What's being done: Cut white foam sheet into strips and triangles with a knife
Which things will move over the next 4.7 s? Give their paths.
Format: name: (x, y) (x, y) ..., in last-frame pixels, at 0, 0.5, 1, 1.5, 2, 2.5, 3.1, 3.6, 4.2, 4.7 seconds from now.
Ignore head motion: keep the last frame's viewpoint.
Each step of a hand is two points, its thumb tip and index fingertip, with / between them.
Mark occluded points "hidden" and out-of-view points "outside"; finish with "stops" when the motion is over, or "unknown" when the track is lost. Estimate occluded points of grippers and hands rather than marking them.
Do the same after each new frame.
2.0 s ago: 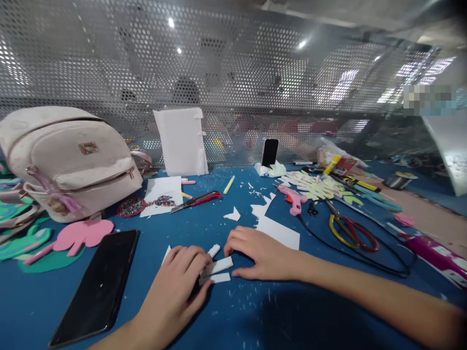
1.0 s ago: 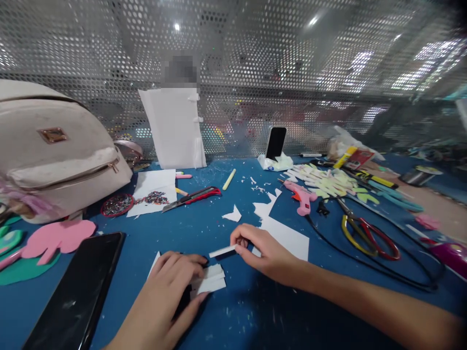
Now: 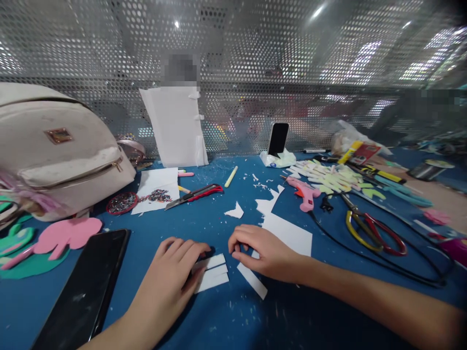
white foam strip: (252, 280) (252, 280) (252, 280) (252, 280) (252, 280) (252, 280) (252, 280) (262, 280) (255, 288) (253, 276)
white foam strip: (210, 262) (210, 265) (213, 262) (216, 265) (232, 295) (237, 293) (233, 288) (233, 287) (234, 291) (237, 280)
white foam strip: (212, 273) (212, 273) (212, 275) (215, 275) (229, 306) (230, 303) (227, 296) (225, 294) (228, 299) (221, 285)
white foam strip: (212, 282) (212, 282) (212, 285) (214, 283) (228, 318) (224, 310) (219, 301) (216, 295) (218, 297) (213, 292)
left hand: (201, 262)/(212, 254) (198, 264)/(213, 256) (199, 264)/(216, 258) (209, 285)/(219, 262) (217, 311)/(238, 287) (207, 290)/(237, 284) (222, 318)/(221, 256) (219, 305)/(222, 259) (215, 307)/(225, 256) (213, 296)/(223, 254)
right hand: (234, 255)/(233, 256) (236, 251)/(234, 257) (238, 275)/(233, 264) (245, 271)/(233, 267) (244, 266)/(236, 260) (239, 261)/(234, 260) (239, 261)/(232, 262) (268, 299)/(233, 262) (242, 325)/(221, 270) (250, 305)/(227, 256)

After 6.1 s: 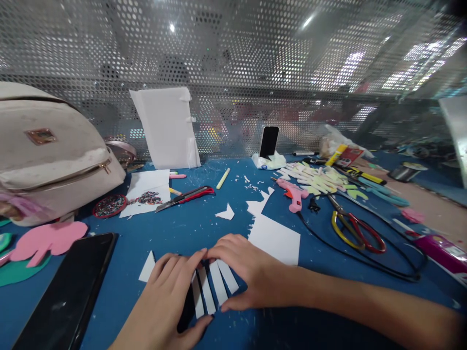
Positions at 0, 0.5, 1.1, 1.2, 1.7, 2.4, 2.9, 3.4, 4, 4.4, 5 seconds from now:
white foam strip: (207, 291) (207, 292) (208, 291) (209, 291) (198, 295) (202, 295) (212, 289) stops
white foam strip: (197, 296) (196, 294) (197, 299) (198, 300) (190, 296) (193, 296) (205, 289) (201, 290) stops
white foam triangle: (147, 268) (147, 268) (147, 268) (147, 268) (147, 268) (147, 268) (147, 268) (147, 268) (151, 273) (165, 292) (176, 300)
left hand: (197, 302)/(208, 255) (189, 304)/(201, 249) (200, 301)/(212, 248) (203, 299)/(215, 249) (180, 300)/(199, 250) (185, 306)/(203, 250) (203, 301)/(210, 250) (193, 300)/(208, 251) (140, 269)/(157, 223) (147, 286)/(184, 240) (159, 307)/(191, 247)
right hand: (217, 320)/(203, 263) (234, 308)/(210, 250) (233, 315)/(210, 253) (233, 313)/(210, 253) (233, 312)/(209, 254) (232, 309)/(210, 255) stops

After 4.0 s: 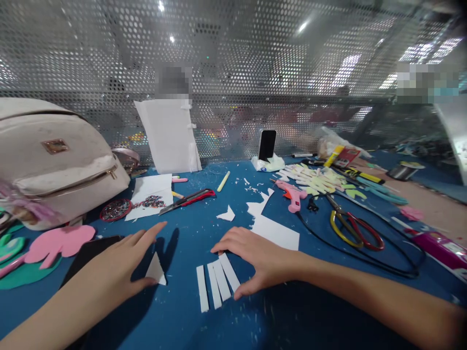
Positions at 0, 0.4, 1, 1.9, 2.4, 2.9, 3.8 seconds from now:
white foam strip: (202, 289) (202, 289) (202, 289) (199, 290) (200, 294) (202, 303) (204, 299)
white foam triangle: (156, 271) (170, 287) (180, 294) (182, 300) hidden hidden hidden
left hand: (146, 268)/(161, 224) (153, 284)/(187, 240) (164, 304)/(194, 246) (188, 303)/(202, 244) (204, 300)/(214, 239) (213, 300)/(222, 237) (215, 294)/(222, 239)

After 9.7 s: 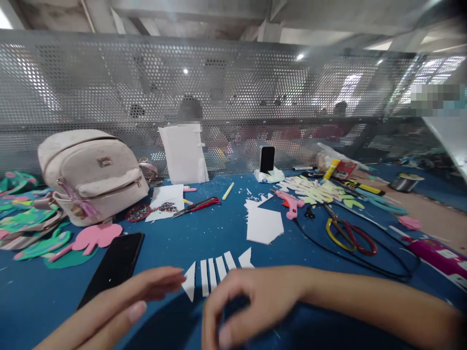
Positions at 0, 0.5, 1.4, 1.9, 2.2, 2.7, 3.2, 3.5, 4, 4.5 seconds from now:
right hand: (223, 337)/(224, 345) outside (232, 348)/outside outside outside (216, 325)/(214, 329) (204, 316)/(212, 325) (208, 312)/(217, 323) (214, 327)/(218, 331) (210, 265)/(215, 271)

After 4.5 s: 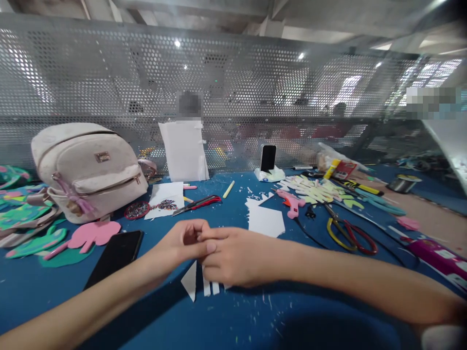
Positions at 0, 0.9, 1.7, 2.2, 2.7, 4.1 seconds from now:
pink marker pen: (190, 187) (190, 187) (188, 185) (180, 183) (178, 179) (173, 181)
left hand: (225, 245)/(201, 243) (224, 174)/(224, 174) (178, 184)/(177, 180) (174, 186)/(173, 181) (168, 191)/(168, 186) (167, 199)/(165, 195)
right hand: (214, 265)/(218, 271) (221, 186)/(216, 188) (188, 186)/(186, 180) (184, 188)/(183, 182) unknown

